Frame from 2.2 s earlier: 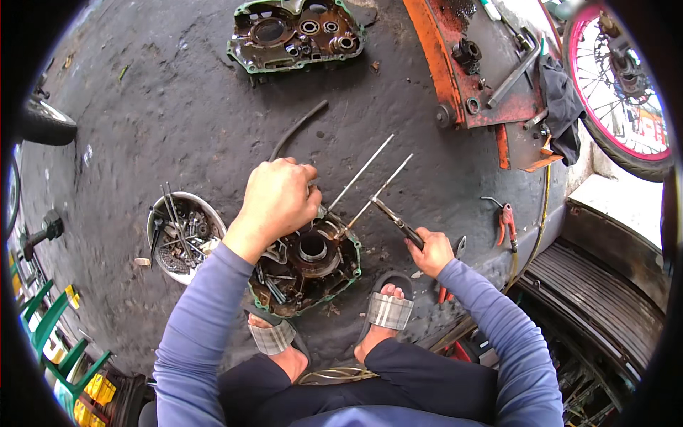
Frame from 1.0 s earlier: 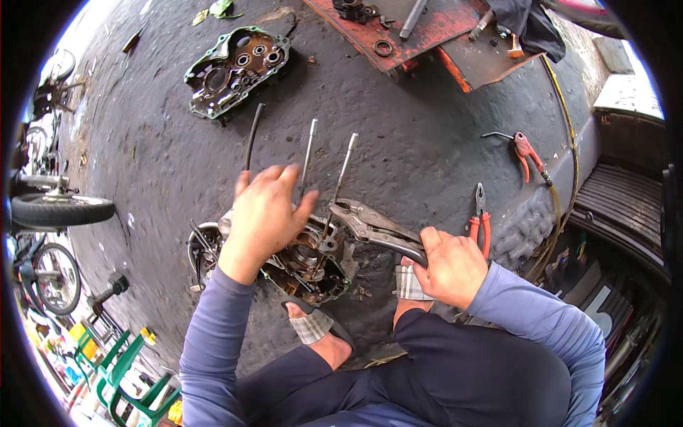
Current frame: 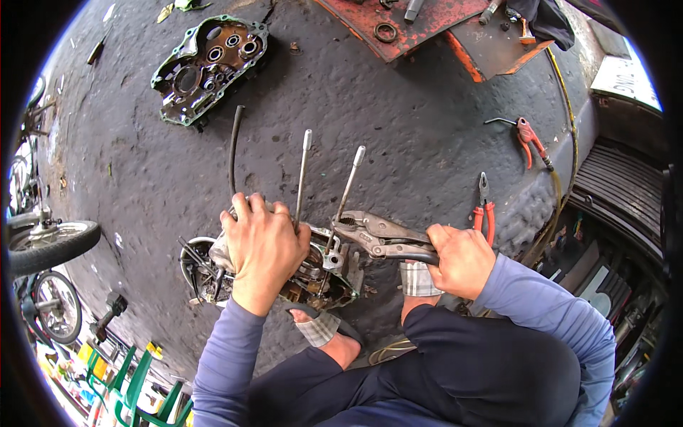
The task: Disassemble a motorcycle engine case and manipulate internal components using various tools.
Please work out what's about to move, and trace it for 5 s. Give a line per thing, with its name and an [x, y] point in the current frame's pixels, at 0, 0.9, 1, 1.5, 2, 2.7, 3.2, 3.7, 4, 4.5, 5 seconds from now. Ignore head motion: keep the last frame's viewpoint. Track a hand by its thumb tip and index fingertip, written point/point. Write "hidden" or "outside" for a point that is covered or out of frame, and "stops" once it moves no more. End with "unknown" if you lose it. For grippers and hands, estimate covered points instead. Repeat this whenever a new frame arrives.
engine crankcase half with two long studs: [305, 264] [298, 261] [296, 261] [297, 254] [283, 248] [287, 248] [283, 249] [285, 250] [286, 249] [287, 253] [261, 267]
metal locking pliers: [386, 237] [369, 214] [371, 216] [378, 219] [377, 219] [381, 227] [378, 230] [376, 224] [378, 215] [380, 231] [349, 278]
left hand: [296, 223]/[275, 218] [287, 223]/[266, 218] [285, 223]/[265, 219] [306, 256]/[280, 235] [373, 282]/[355, 265] [375, 264]/[365, 258] [364, 273]/[354, 263] [360, 281]/[353, 269] [360, 280]/[353, 268] [434, 270]/[430, 253] [409, 312]/[408, 290]
right hand: [428, 266]/[438, 241] [417, 226]/[415, 204] [415, 228]/[414, 207] [401, 243]/[421, 214] [399, 242]/[420, 212] [403, 255]/[432, 233] [412, 260]/[431, 236] [416, 241]/[422, 217] [414, 229]/[418, 208] [412, 233]/[422, 235] [394, 290]/[417, 293]

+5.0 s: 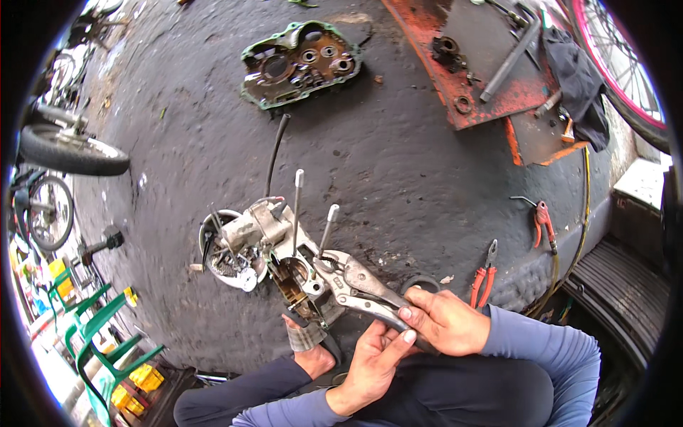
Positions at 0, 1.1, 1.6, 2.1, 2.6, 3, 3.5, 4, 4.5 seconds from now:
engine crankcase half with two long studs: [290, 256] [313, 265] [309, 268] [312, 264] [306, 264] [333, 252] [333, 252] [333, 252] [333, 234]
metal locking pliers: [365, 289] [405, 302] [401, 303] [395, 297] [392, 305] [405, 299] [426, 249] [424, 241] [456, 252]
left hand: [406, 333]/[409, 314] [448, 328]/[442, 319] [446, 327]/[440, 322] [429, 329]/[443, 332] [431, 343]/[428, 367] [425, 350]/[411, 376] [415, 291]/[409, 290] [347, 185]/[332, 177] [409, 200]/[408, 166]
right hand: [402, 309]/[417, 318] [423, 313]/[422, 331] [425, 311]/[420, 333] [417, 311]/[422, 333] [421, 313]/[425, 324] [423, 312]/[420, 314] [458, 285]/[415, 264] [448, 276]/[420, 247] [464, 306]/[443, 252]

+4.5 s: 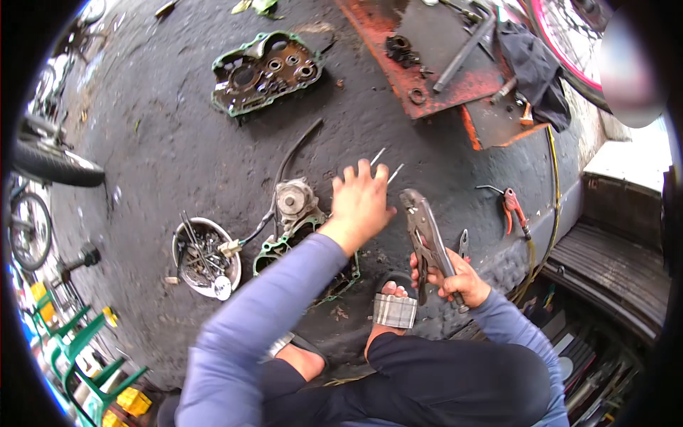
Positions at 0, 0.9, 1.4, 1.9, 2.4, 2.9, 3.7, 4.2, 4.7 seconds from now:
engine crankcase half with two long studs: [303, 233] [373, 258] [360, 237] [360, 212] [371, 244] [382, 285] [359, 289] [327, 300] [335, 294]
metal locking pliers: [427, 241] [451, 278] [396, 260] [449, 253] [458, 276] [389, 282] [408, 281] [406, 278] [405, 275]
left hand: [376, 196]/[373, 163] [315, 275]/[343, 251] [324, 149]/[344, 95] [426, 201]/[423, 174] [417, 245]/[435, 231] [305, 159]/[379, 148] [330, 129]/[387, 138] [389, 137]/[423, 152] [379, 143]/[415, 159]
right hand: [442, 292]/[414, 243] [471, 339]/[440, 267] [459, 323]/[367, 263] [473, 312]/[431, 253] [474, 324]/[440, 279] [435, 353]/[345, 305] [464, 345]/[361, 290] [468, 336]/[378, 295] [466, 339]/[377, 305]

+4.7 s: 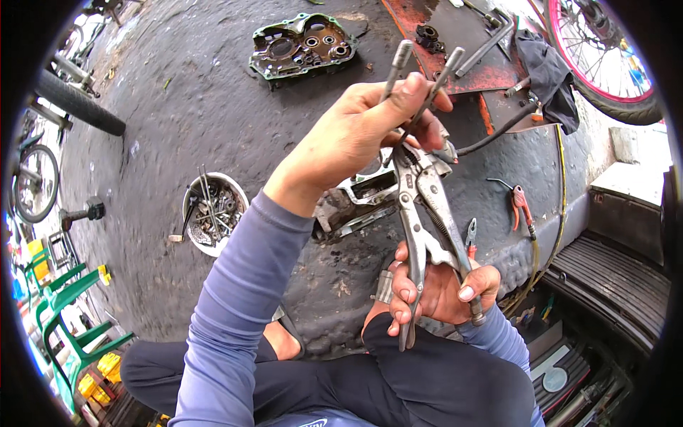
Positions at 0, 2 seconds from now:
engine crankcase half with two long studs: [374, 187] [414, 211]
metal locking pliers: [427, 219] [392, 293]
left hand: [419, 74]/[442, 111] [386, 248]/[397, 232]
right hand: [484, 293]/[396, 250] [406, 351]/[381, 343]

